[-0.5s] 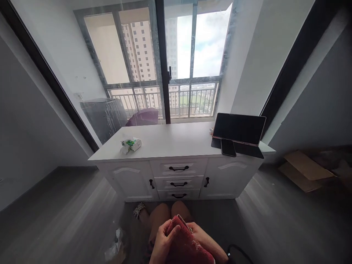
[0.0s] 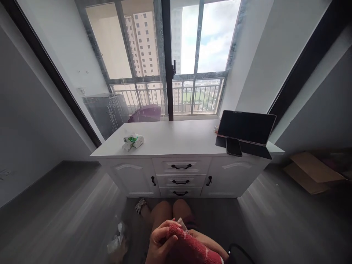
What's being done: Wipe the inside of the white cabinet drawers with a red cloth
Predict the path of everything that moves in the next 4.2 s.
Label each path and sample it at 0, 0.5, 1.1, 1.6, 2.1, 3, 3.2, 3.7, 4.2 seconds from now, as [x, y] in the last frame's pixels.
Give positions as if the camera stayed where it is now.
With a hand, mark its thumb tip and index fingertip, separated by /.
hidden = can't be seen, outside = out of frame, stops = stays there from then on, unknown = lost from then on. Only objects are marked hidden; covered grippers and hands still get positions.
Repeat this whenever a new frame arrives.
red cloth: [191, 246] [180, 222] [185, 208] [194, 246] [196, 234] [226, 241] [234, 217] [231, 180] [194, 189]
white drawer with black handle: [181, 166] [181, 166] [181, 166] [181, 166] [181, 166] [182, 169] [183, 177] [183, 185] hidden
left hand: [176, 237]/[182, 240] [171, 218]/[171, 206] [171, 214]/[174, 199] [183, 238]/outside [180, 209]/[182, 193] [180, 174]/[177, 176] [181, 187]/[178, 188] [182, 201]/[180, 202] unknown

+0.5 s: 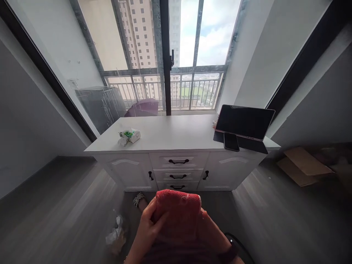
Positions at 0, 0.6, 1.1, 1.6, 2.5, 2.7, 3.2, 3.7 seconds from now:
red cloth: [177, 214] [182, 201] [190, 238] [193, 225] [220, 230] [229, 207] [228, 173] [191, 182]
white drawer with black handle: [179, 161] [179, 161] [179, 161] [179, 161] [179, 163] [180, 171] [180, 178] hidden
left hand: [168, 210]/[168, 199] [168, 207]/[171, 192] [179, 231]/[177, 255] [177, 202]/[179, 186] [177, 168]/[174, 170] [178, 180]/[176, 181] [179, 194]/[177, 194] unknown
right hand: [191, 209]/[181, 208] [194, 202]/[189, 198] [200, 210]/[189, 189] [197, 228]/[183, 211] [221, 227]/[223, 231] [228, 208]/[231, 209] [230, 175]/[229, 173] [203, 182]/[198, 182]

